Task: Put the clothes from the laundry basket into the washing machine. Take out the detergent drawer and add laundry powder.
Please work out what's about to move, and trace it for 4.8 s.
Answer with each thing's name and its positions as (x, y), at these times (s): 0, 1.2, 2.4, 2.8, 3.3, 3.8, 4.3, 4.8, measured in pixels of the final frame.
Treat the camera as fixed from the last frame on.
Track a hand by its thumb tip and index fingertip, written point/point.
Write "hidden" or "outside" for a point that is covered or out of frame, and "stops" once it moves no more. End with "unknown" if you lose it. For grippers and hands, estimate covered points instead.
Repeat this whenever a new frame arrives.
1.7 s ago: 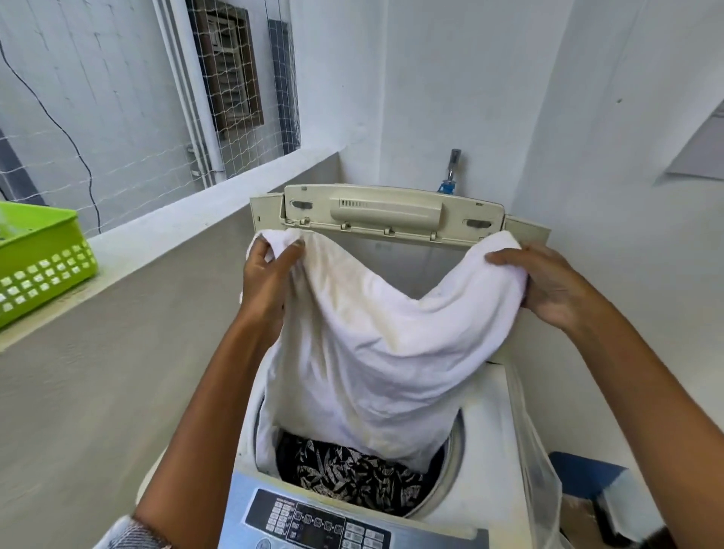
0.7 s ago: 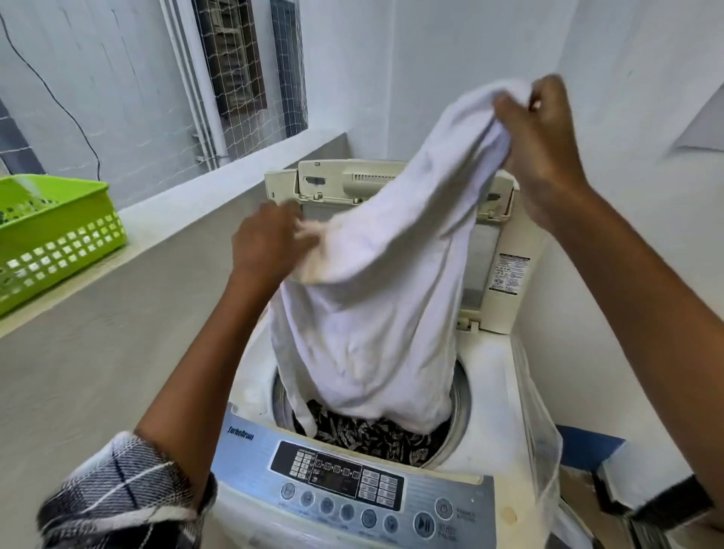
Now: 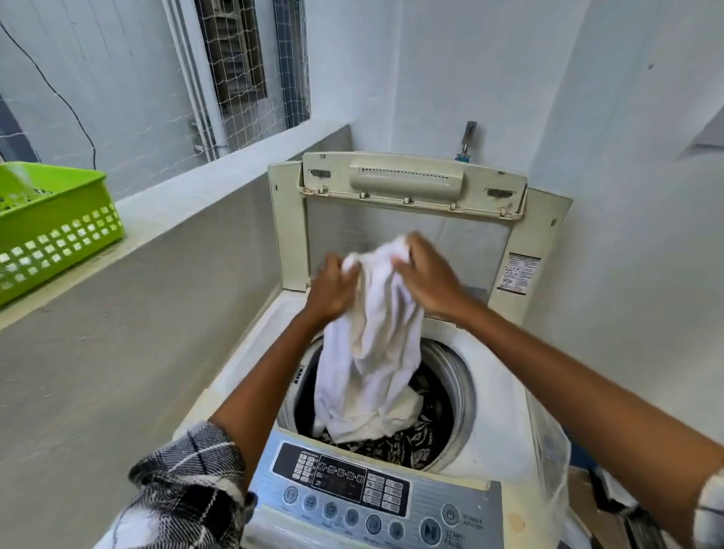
white garment: (369, 345) (366, 399) stops
white detergent drawer: (439, 329) (439, 329) (439, 329) (439, 329) (439, 329) (381, 304) (383, 307) (382, 314)
left hand: (358, 265)/(347, 269) (376, 425)/(373, 420) (382, 446)/(373, 456) (380, 451)/(374, 458) (385, 415)/(381, 431) (370, 316)/(370, 331) (372, 309)/(376, 315) (371, 308)/(375, 324)
right hand: (394, 259)/(401, 259) (399, 430)/(391, 423) (407, 450)/(403, 453) (411, 449)/(407, 452) (383, 409)/(378, 417) (403, 334)/(400, 338) (408, 314)/(401, 318) (406, 320)/(400, 324)

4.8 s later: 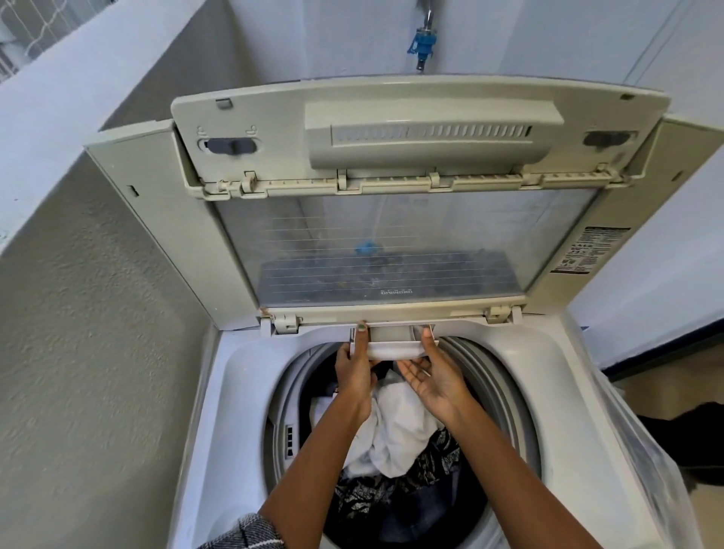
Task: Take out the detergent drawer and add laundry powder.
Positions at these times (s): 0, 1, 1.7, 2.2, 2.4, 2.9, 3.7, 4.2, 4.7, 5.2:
white detergent drawer: (393, 342) (394, 349) (386, 368) stops
left hand: (366, 325)/(373, 338) (365, 353)/(370, 353) (357, 400)/(354, 395) (147, 475)/(115, 448) unknown
right hand: (421, 331)/(411, 337) (421, 354)/(418, 361) (423, 390)/(419, 394) (285, 446)/(255, 464) outside unknown

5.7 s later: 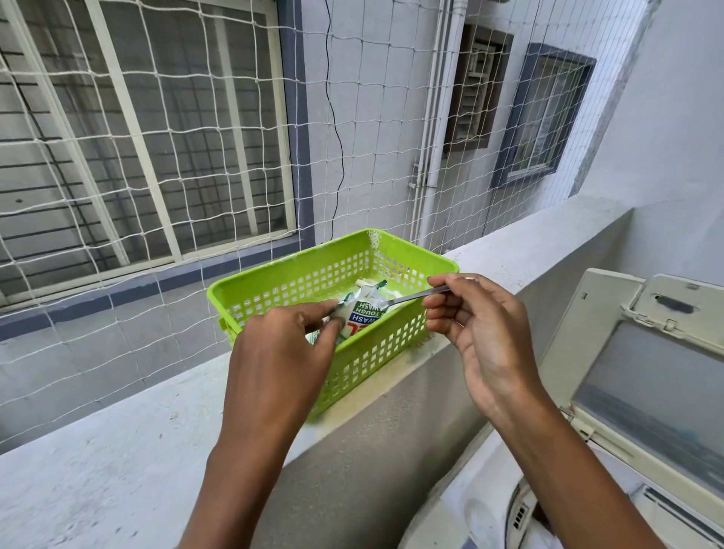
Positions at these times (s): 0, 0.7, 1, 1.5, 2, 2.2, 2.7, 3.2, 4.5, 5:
metal spoon: (409, 298) (414, 298) (418, 298) (460, 298) (635, 354) outside outside outside (723, 445) (550, 304)
left hand: (338, 316)/(339, 304) (348, 314)/(337, 296) (357, 316)/(340, 297) (395, 315)/(362, 293) (554, 359)/(552, 336) (640, 432)/(639, 410) (663, 532)/(679, 534) (645, 545)/(643, 546) (596, 436)/(610, 421) (459, 386)/(481, 360)
right hand: (447, 276)/(429, 281) (463, 282)/(447, 284) (476, 283)/(461, 283) (520, 286)/(507, 286) outside/(714, 356) outside outside outside outside (666, 308)/(602, 300)

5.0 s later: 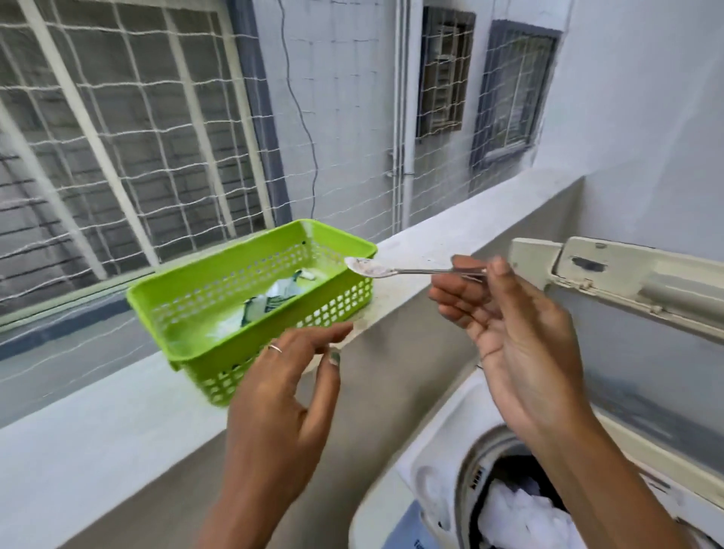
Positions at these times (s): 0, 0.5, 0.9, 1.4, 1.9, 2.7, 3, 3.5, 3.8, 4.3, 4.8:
metal spoon: (413, 271) (315, 279) (287, 281) (281, 288) (268, 289) (306, 272) (311, 264) (431, 269) (567, 314) (661, 455) (652, 489)
laundry powder packet: (266, 304) (266, 304) (272, 299) (280, 299) (276, 306) (263, 298) stops
left hand: (331, 352)/(353, 327) (232, 316)/(236, 295) (258, 311)/(247, 306) (245, 316)/(250, 320) (249, 316)/(253, 318) (264, 318)/(246, 298) (267, 319)/(247, 297) (348, 314)/(344, 273) (480, 343)/(482, 306) (568, 458)/(590, 448) (589, 502)/(577, 476)
right hand: (502, 263)/(457, 263) (378, 238)/(352, 252) (335, 231)/(319, 247) (295, 261)/(294, 282) (290, 265)/(268, 283) (356, 246)/(339, 252) (366, 240)/(350, 243) (489, 256)/(474, 255) (637, 312)/(618, 310) outside/(708, 477) (675, 520)/(666, 504)

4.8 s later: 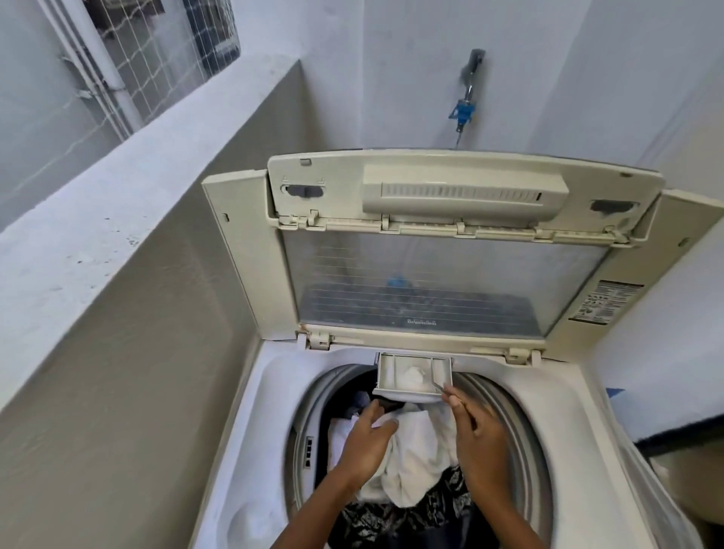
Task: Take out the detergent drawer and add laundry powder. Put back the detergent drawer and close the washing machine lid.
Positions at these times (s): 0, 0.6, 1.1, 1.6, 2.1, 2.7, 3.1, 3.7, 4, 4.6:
metal spoon: (432, 384) (446, 378) (348, 367) hidden hidden hidden hidden hidden hidden hidden
left hand: (396, 422)/(383, 396) (392, 416)/(386, 392) (252, 421)/(254, 383) unknown
right hand: (452, 399)/(444, 386) (486, 394)/(477, 380) (426, 355)/(402, 357) unknown

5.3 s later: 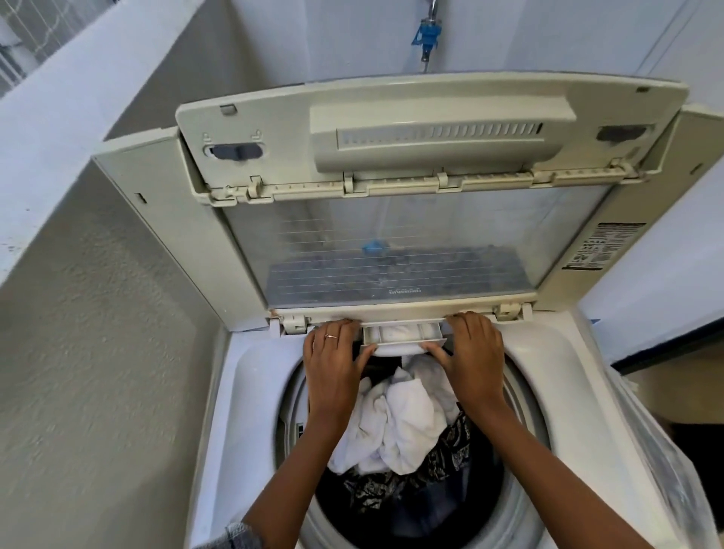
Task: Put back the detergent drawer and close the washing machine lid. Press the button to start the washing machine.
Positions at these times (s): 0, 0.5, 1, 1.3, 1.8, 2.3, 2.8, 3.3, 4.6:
washing machine lid: (407, 213) (407, 213) (407, 213) (407, 213) (411, 219) (422, 243) (456, 376) (434, 471) (448, 488)
left hand: (372, 340)/(354, 327) (366, 323)/(350, 324) (357, 353)/(356, 329) (369, 369)/(363, 327) (382, 98)/(365, 16) (408, 134)/(380, 108) (448, 500)/(439, 438) outside outside
right hand: (426, 344)/(450, 326) (433, 328)/(451, 320) (442, 347)/(450, 328) (463, 328)/(462, 304) (502, 79)/(506, 19) (497, 179)/(507, 102) (538, 539)/(523, 406) outside outside

